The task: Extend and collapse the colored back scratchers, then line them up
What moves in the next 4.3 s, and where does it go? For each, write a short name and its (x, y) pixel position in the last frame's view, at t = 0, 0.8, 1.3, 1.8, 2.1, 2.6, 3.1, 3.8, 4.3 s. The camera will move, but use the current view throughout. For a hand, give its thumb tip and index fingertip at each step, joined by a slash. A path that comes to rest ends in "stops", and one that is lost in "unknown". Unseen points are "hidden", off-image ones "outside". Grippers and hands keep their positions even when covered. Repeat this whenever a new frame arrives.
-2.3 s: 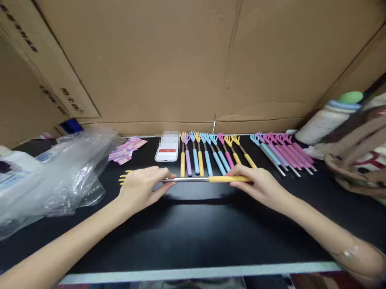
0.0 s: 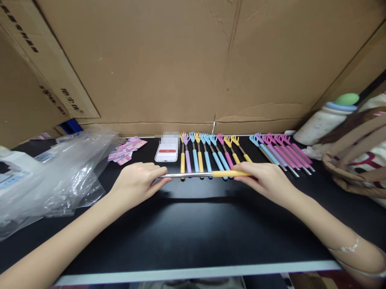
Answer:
yellow telescopic back scratcher: (193, 174) (194, 178) (193, 178) (194, 177) (195, 177) (194, 178) (193, 179) (192, 182) (190, 182)
left hand: (168, 176)/(161, 178) (170, 177)/(161, 180) (170, 177)/(164, 178) (170, 177)/(168, 177) (170, 178)/(172, 175) (170, 178)/(170, 175) (172, 181)/(170, 180) (170, 181)/(166, 177) (174, 183)/(175, 183)
right hand: (235, 177)/(232, 173) (233, 182)/(231, 184) (232, 183)/(234, 185) (233, 181)/(234, 179) (234, 179)/(231, 177) (232, 181)/(231, 184) (233, 181)/(230, 177) (229, 184)/(229, 194) (228, 185)/(228, 184)

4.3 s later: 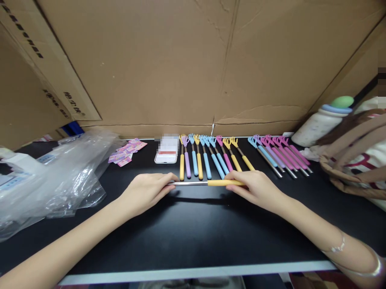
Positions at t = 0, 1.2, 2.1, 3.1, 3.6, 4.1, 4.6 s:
right hand: (226, 186)/(226, 185) (225, 188)/(223, 187) (229, 188)/(226, 183) (229, 188)/(228, 183) (225, 195)/(224, 192) (226, 189)/(224, 186) (228, 192)/(224, 185)

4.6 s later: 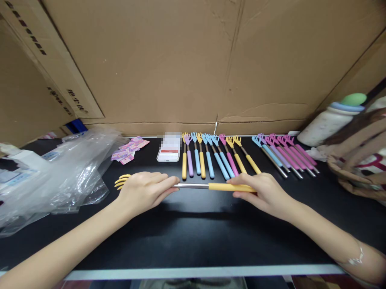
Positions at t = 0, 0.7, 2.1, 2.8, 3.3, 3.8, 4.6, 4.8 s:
yellow telescopic back scratcher: (187, 185) (186, 191) (187, 193) (187, 195) (187, 185) (193, 177) stops
left hand: (176, 186)/(174, 183) (181, 191)/(169, 190) (185, 194)/(170, 196) (182, 194)/(172, 204) (180, 187)/(177, 185) (164, 177)/(163, 178) stops
right hand: (232, 192)/(228, 185) (232, 190)/(233, 196) (227, 196)/(226, 198) (228, 195)/(220, 190) (228, 191)/(221, 183) (233, 181)/(228, 175) (236, 180)/(234, 181) (234, 180)/(236, 187)

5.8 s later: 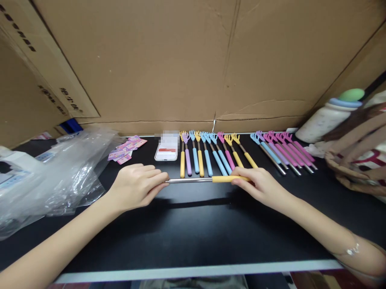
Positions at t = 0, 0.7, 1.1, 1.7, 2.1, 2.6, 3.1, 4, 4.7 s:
yellow telescopic back scratcher: (194, 181) (193, 184) (194, 184) (193, 182) (191, 177) (187, 172) (188, 175) (187, 181) (187, 179)
left hand: (167, 181)/(161, 182) (170, 183)/(164, 186) (172, 184)/(166, 186) (174, 185)/(172, 181) (170, 177)/(169, 177) (166, 172)/(164, 171) (168, 175)/(164, 178) (173, 179)/(164, 183) (173, 179)/(163, 184)
right hand: (231, 179)/(234, 185) (229, 181)/(235, 193) (227, 179)/(232, 191) (230, 181)/(231, 182) (231, 181)/(230, 177) (238, 172)/(235, 172) (237, 170)/(236, 178) (230, 173)/(234, 187) (235, 175)/(233, 177)

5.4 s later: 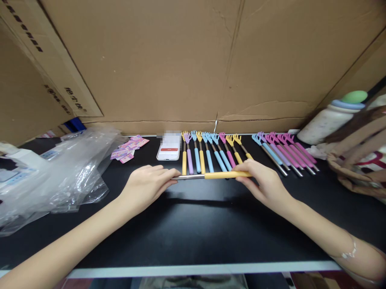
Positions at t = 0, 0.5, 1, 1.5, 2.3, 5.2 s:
yellow telescopic back scratcher: (189, 177) (188, 179) (189, 181) (191, 183) (187, 178) (197, 192)
right hand: (237, 176)/(234, 174) (238, 180)/(230, 177) (238, 177)/(236, 180) (233, 173)/(235, 180) (236, 180)/(236, 177) (228, 192)/(232, 194)

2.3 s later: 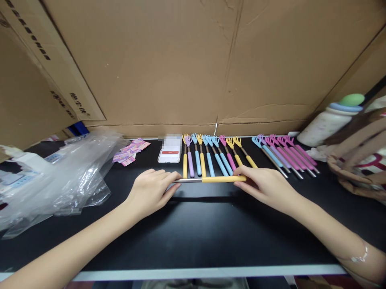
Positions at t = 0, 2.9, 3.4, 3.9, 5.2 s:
yellow telescopic back scratcher: (188, 181) (198, 195) stops
right hand: (236, 182)/(237, 179) (228, 195)/(232, 196) (228, 196)/(230, 195) (227, 196)/(229, 195) unknown

